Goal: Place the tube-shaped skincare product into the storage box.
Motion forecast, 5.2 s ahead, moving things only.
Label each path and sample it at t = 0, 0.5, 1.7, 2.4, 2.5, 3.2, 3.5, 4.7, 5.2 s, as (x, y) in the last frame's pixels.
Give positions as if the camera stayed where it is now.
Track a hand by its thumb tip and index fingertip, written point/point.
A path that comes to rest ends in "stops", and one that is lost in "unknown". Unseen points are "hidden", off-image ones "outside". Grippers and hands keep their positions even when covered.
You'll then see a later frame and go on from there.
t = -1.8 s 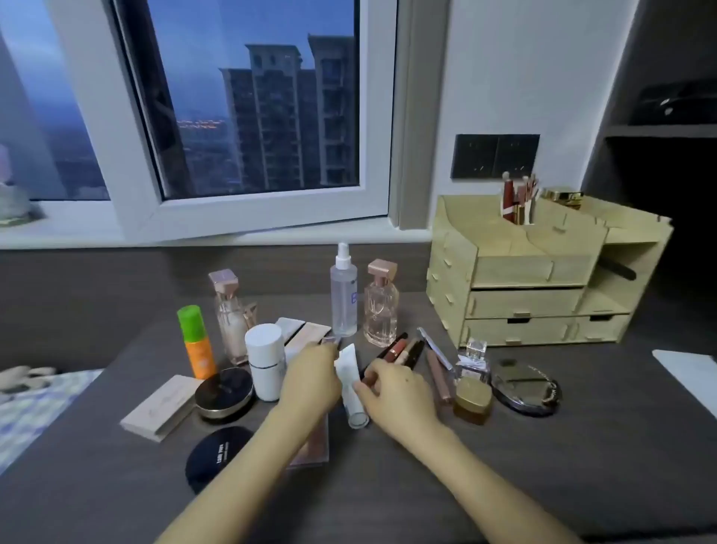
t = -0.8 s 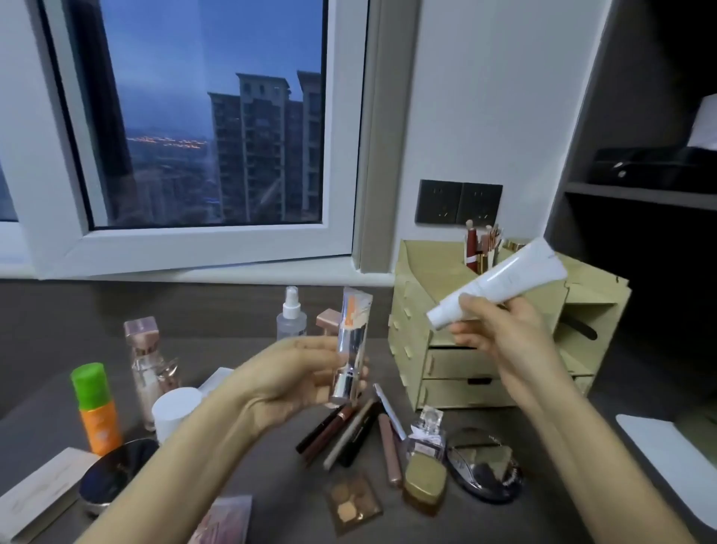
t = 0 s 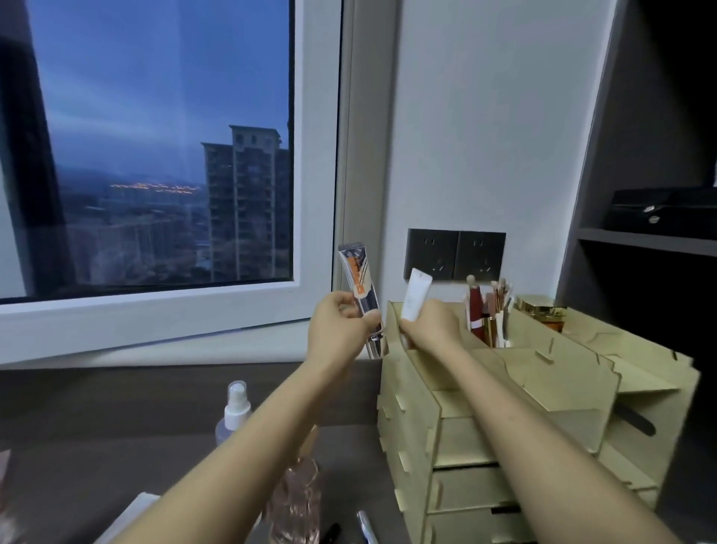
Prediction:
white squeeze tube: (413, 301) (404, 313) stops
silver tube with orange print: (362, 297) (367, 290) (486, 304) (425, 317) stops
wooden storage box with drawers: (521, 432) (521, 432) (520, 429) (532, 448) (526, 446) stops
left hand: (379, 311)/(368, 300) (384, 302)/(370, 295) (412, 374)/(418, 384) (395, 372)/(403, 377) (394, 372)/(401, 376) (393, 374)/(401, 378) (409, 374)/(408, 376) (62, 516)/(102, 500) (75, 520)/(107, 508)
right hand: (407, 317)/(409, 323) (406, 334)/(409, 332) (486, 279)/(483, 299) (430, 298)/(431, 305) (426, 306)/(427, 313) (465, 334)/(448, 318) (477, 333)/(459, 324) outside outside

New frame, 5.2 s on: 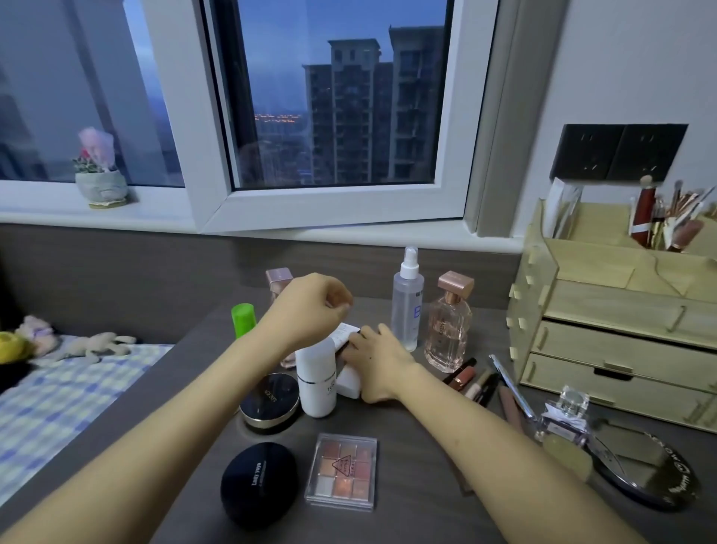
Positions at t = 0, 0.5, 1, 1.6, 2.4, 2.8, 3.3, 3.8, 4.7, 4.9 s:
pale pink tube: (351, 376) (423, 360) (630, 203) (588, 215) (583, 220) stops
white sunscreen tube with orange stripe: (342, 335) (342, 335) (342, 335) (342, 335) (342, 335) (342, 335) (344, 346) (532, 282) (597, 228) (603, 222)
left hand: (344, 297)/(353, 299) (425, 344)/(416, 332) (603, 234)/(598, 243) (544, 257)/(545, 256) (447, 217)/(460, 212) (352, 236)/(367, 235) (352, 243)/(366, 243) (524, 232)/(513, 267) (502, 219)/(514, 224) (496, 213)/(505, 219)
right hand: (363, 378)/(350, 354) (409, 366)/(414, 354) (676, 171)/(656, 174) (618, 191)/(609, 199) (489, 237)/(484, 259) (358, 337)/(334, 317) (362, 342)/(367, 337) (549, 241)/(553, 245) (606, 200)/(603, 214) (620, 185)/(607, 210)

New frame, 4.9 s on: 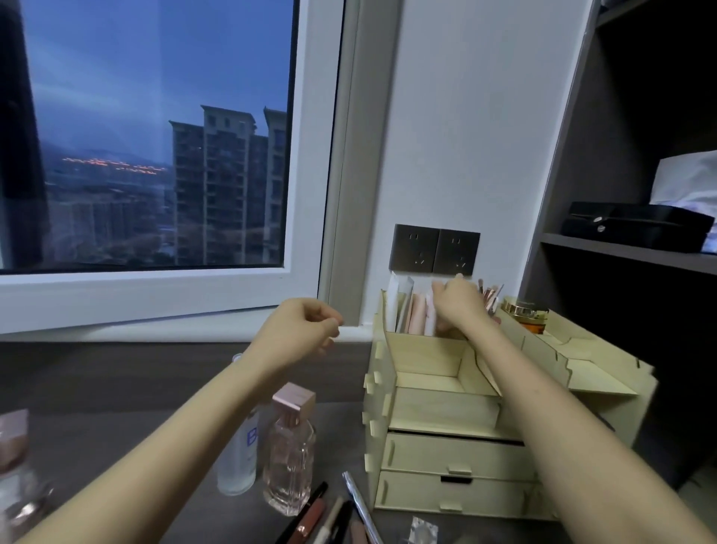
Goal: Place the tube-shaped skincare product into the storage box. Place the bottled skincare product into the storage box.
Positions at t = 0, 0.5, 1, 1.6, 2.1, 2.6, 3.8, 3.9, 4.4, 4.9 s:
slim rose-gold tube: (20, 527) (20, 527) (20, 527) (19, 531) (162, 428) (489, 292) hidden hidden hidden hidden
orange bottle with green cap: outside outside outside outside outside (340, 309) (400, 272) (413, 272) (489, 282) (459, 299)
left hand: (334, 316)/(344, 322) (214, 325)/(229, 329) outside outside (21, 381)/outside (358, 293)/(345, 293) (420, 258)/(404, 265) (438, 257)/(419, 264) (447, 261)/(452, 264) (426, 303)/(442, 292)
right hand: (443, 282)/(436, 304) (281, 426)/(286, 439) outside (19, 520)/(19, 512) (201, 365)/(184, 371) (522, 252)/(511, 263) (429, 283)/(418, 280) (444, 283)/(438, 275) (468, 288)/(482, 287) (451, 299)/(459, 296)

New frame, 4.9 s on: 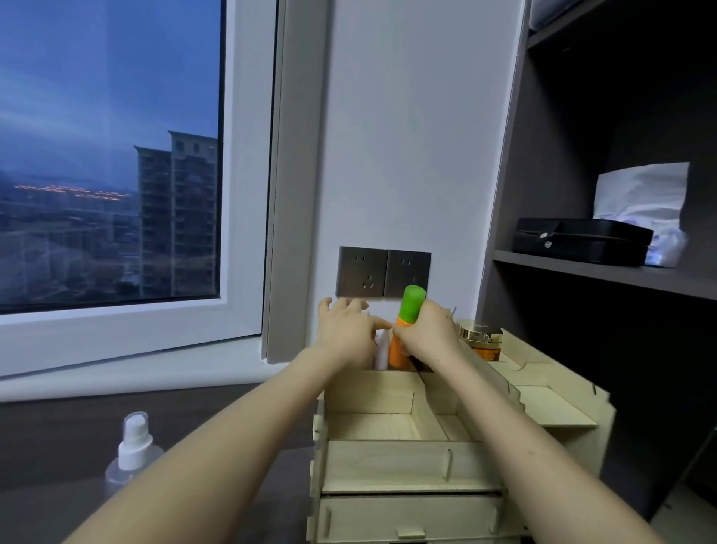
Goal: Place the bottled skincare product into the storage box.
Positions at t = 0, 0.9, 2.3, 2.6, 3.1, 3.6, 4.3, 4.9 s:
orange bottle with green cap: (406, 326) (398, 340) (384, 364) stops
white cylindrical bottle: hidden hidden outside outside (367, 321) (352, 330) (348, 339) (347, 342)
left hand: (372, 331)/(391, 318) (360, 335)/(389, 312) outside (45, 520)/(97, 491) (289, 376)/(316, 368) (316, 359)/(334, 357) (333, 328)/(323, 313) (337, 311)/(338, 291)
right hand: (400, 325)/(409, 321) (414, 338)/(420, 309) outside (161, 508)/(225, 412) (360, 309)/(393, 284) (338, 324)/(365, 284) (340, 328)/(352, 307) (353, 320)/(366, 334)

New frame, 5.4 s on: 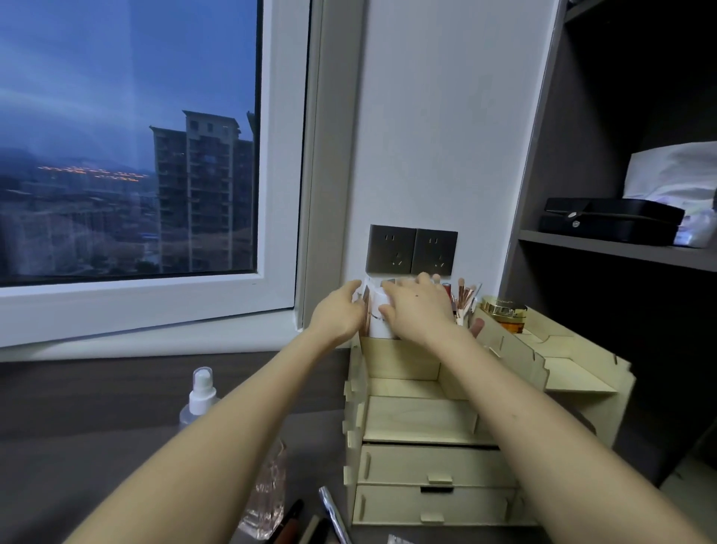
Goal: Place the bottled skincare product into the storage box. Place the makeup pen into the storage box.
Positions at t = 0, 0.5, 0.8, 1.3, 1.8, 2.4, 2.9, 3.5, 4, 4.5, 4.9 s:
pink glass perfume bottle: (264, 490) (264, 490) (264, 490) (250, 486) (334, 412) (393, 325) (379, 331) stops
slim black makeup pen: outside outside outside outside outside outside outside outside (211, 504) (284, 390) (368, 319)
beige makeup pen: outside outside outside outside outside outside outside outside outside (457, 340) (458, 305)
left hand: (361, 297)/(358, 277) (262, 390)/(286, 385) outside/(100, 539) outside (317, 476)/(316, 422) (274, 397)/(282, 381) (269, 530)/(261, 534) outside (220, 505)/(193, 534) (293, 397)/(283, 388) (381, 326)/(375, 322)
right hand: (384, 300)/(388, 284) (313, 461)/(309, 465) (248, 509)/(289, 445) (233, 496)/(268, 486) (316, 435)/(335, 409) (372, 333)/(402, 333) (367, 358)/(377, 357) (276, 543)/outside (268, 542)/(272, 519) (452, 316)/(477, 261) (453, 292)/(464, 287)

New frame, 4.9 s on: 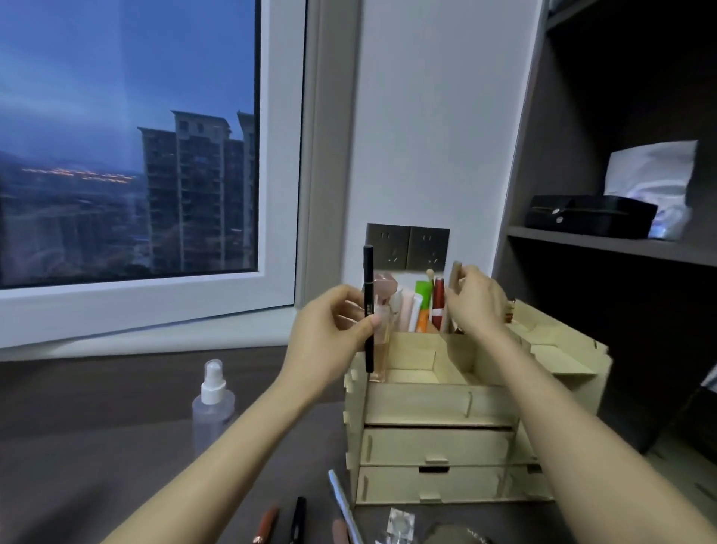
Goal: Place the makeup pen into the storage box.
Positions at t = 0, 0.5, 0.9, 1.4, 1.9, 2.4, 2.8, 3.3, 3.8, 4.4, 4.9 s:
slim black makeup pen: (369, 308) (413, 305) (462, 289) (466, 303) (471, 322) (471, 322) hidden hidden hidden hidden hidden
beige makeup pen: (451, 296) hidden hidden hidden (461, 314) (461, 314) hidden hidden hidden hidden hidden
reddish-brown makeup pen: (266, 525) (266, 525) (266, 525) (266, 525) outside (249, 511) (290, 410) (353, 349) (385, 330) (467, 280) (454, 297)
thick black makeup pen: (298, 520) (298, 520) (298, 520) (298, 520) (298, 520) outside (427, 350) (461, 299) (464, 305) (469, 313) hidden
left hand: (381, 314)/(376, 311) (421, 309)/(421, 304) (366, 307)/(371, 291) (326, 347)/(334, 338) (271, 521)/(255, 526) (249, 525)/(242, 525) (294, 425)/(284, 418) (361, 362)/(354, 349) (394, 338)/(389, 329) (401, 308)/(404, 304) (323, 344)/(334, 334)
right hand: (446, 285)/(456, 279) (407, 271)/(410, 245) (468, 258)/(469, 249) (460, 281)/(458, 259) (316, 510)/(319, 509) (291, 522)/(299, 498) (438, 326)/(443, 294) (460, 279)/(468, 263) (439, 271)/(438, 277) (468, 261)/(472, 262) (454, 282)/(458, 270)

